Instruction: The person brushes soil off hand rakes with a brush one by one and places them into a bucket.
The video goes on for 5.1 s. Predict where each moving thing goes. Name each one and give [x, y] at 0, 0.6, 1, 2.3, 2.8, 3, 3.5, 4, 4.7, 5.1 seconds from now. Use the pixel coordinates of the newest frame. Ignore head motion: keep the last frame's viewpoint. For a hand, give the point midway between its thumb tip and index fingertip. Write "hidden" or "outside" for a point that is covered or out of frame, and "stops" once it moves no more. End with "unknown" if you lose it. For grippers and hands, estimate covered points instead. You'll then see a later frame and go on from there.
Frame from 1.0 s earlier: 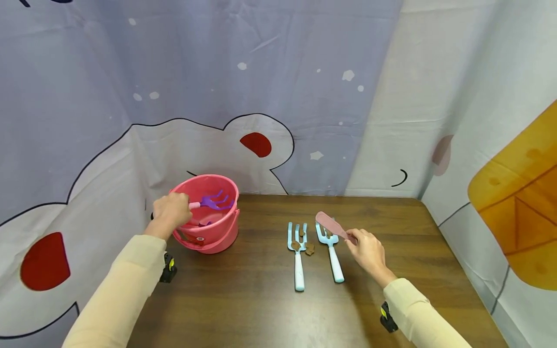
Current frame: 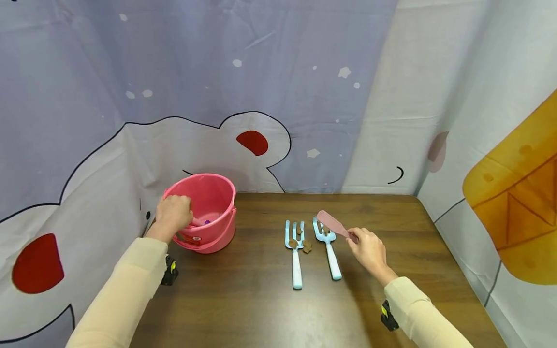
light blue hand rake with white handle: [295, 252] [295, 252] [295, 252] [295, 252] [296, 252] [296, 252] [293, 251] [289, 250] [282, 246] [284, 243]
pink brush: [336, 225] [337, 225] [337, 225] [335, 224] [336, 225] [335, 226] [333, 226] [332, 227] [329, 230] [318, 230]
left hand: [192, 212] [199, 200] [226, 202] [288, 242] [300, 259] [300, 263] [289, 262] [281, 261] [274, 258] [275, 254]
right hand: [347, 235] [347, 235] [347, 234] [345, 234] [346, 236] [345, 236] [343, 237] [343, 237] [339, 239] [329, 238]

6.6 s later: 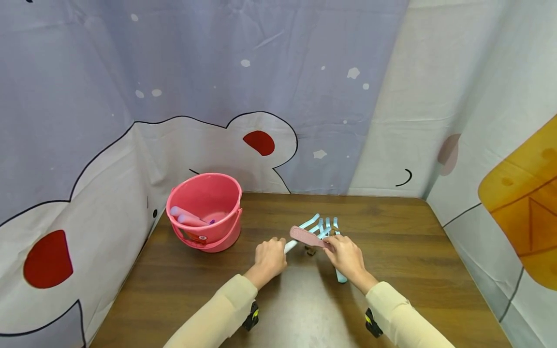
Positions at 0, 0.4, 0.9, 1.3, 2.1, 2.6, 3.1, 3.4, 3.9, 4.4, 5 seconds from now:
light blue hand rake with white handle: [294, 243] [294, 242] [295, 243] [291, 245] [295, 247] [294, 243] [286, 236] [287, 236] [284, 235] [283, 235] [293, 240]
pink brush: [311, 239] [313, 237] [315, 237] [327, 232] [313, 232] [313, 235] [321, 235] [323, 236] [326, 237] [323, 235] [315, 235]
left hand: [283, 250] [282, 251] [282, 252] [277, 254] [281, 255] [280, 252] [275, 247] [273, 246] [272, 245] [272, 246] [281, 251]
right hand: [322, 244] [326, 243] [328, 241] [339, 238] [326, 239] [326, 242] [333, 242] [334, 243] [339, 245] [335, 243] [327, 243]

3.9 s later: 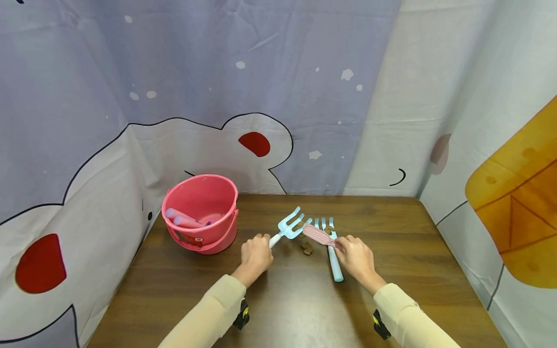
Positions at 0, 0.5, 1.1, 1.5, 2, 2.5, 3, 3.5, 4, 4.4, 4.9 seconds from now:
pink brush: [322, 237] [319, 235] [311, 235] [317, 233] [323, 229] [329, 225] [310, 232] [318, 232] [324, 229] [329, 225] [335, 222]
right hand: [335, 244] [331, 243] [323, 242] [329, 239] [334, 234] [339, 233] [322, 239] [330, 237] [336, 235] [340, 232] [346, 230]

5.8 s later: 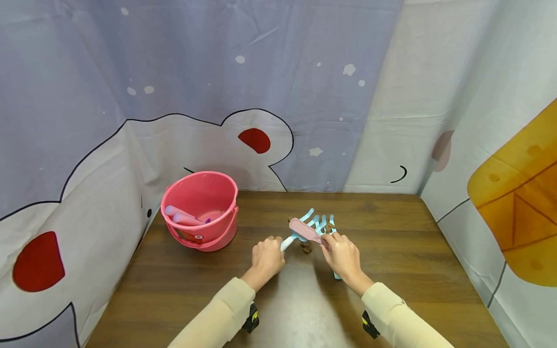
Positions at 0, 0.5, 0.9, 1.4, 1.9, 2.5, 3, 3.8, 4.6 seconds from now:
pink brush: [309, 233] [319, 228] [323, 224] [336, 217] [337, 215] [336, 215] [329, 214] [309, 225] [321, 219]
left hand: [281, 249] [279, 250] [278, 251] [277, 249] [284, 249] [290, 246] [293, 242] stops
right hand: [322, 240] [331, 236] [336, 230] [346, 227] [347, 226] [345, 225] [338, 225] [320, 232] [327, 228]

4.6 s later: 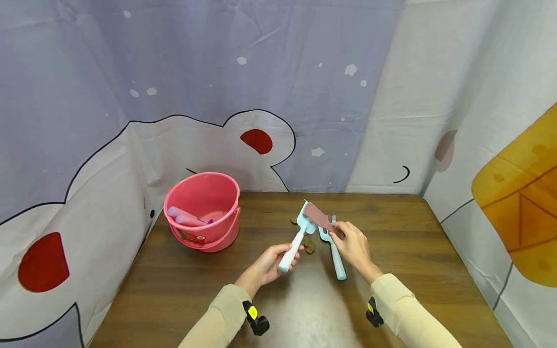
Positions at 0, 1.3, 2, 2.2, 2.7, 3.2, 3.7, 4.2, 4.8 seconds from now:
light blue hand rake with white handle: [299, 236] [296, 236] [299, 238] [301, 238] [300, 239] [292, 232] [286, 229] [280, 218] [254, 201]
pink brush: [323, 219] [313, 225] [319, 220] [324, 219] [334, 213] [336, 214] [335, 218] [336, 221] [334, 224]
left hand: [297, 246] [294, 247] [296, 249] [297, 249] [295, 251] [288, 245] [279, 240] [269, 226] [243, 208]
right hand: [329, 229] [323, 234] [327, 230] [331, 228] [341, 225] [344, 226] [344, 229] stops

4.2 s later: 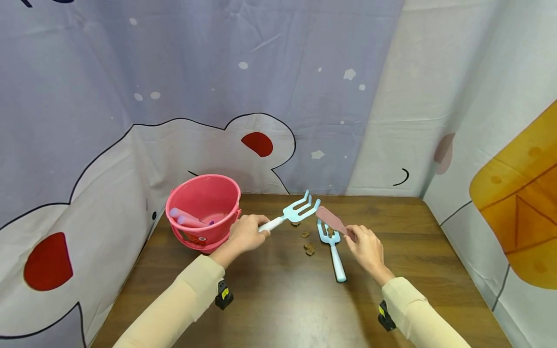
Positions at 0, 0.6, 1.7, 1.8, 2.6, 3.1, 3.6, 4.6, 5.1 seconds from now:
light blue hand rake with white handle: [280, 219] [255, 202] [206, 195] [204, 195] [200, 204] [201, 214] [205, 218] stops
pink brush: [335, 222] [334, 225] [334, 225] [334, 225] [337, 226] [339, 227] [340, 228] [346, 224] [350, 223]
left hand: [269, 227] [244, 209] [193, 203] [191, 203] [187, 209] [196, 210] [195, 209] [247, 198] [280, 213]
right hand: [344, 232] [344, 234] [345, 234] [345, 234] [347, 235] [350, 236] [351, 238] [357, 233] [361, 233]

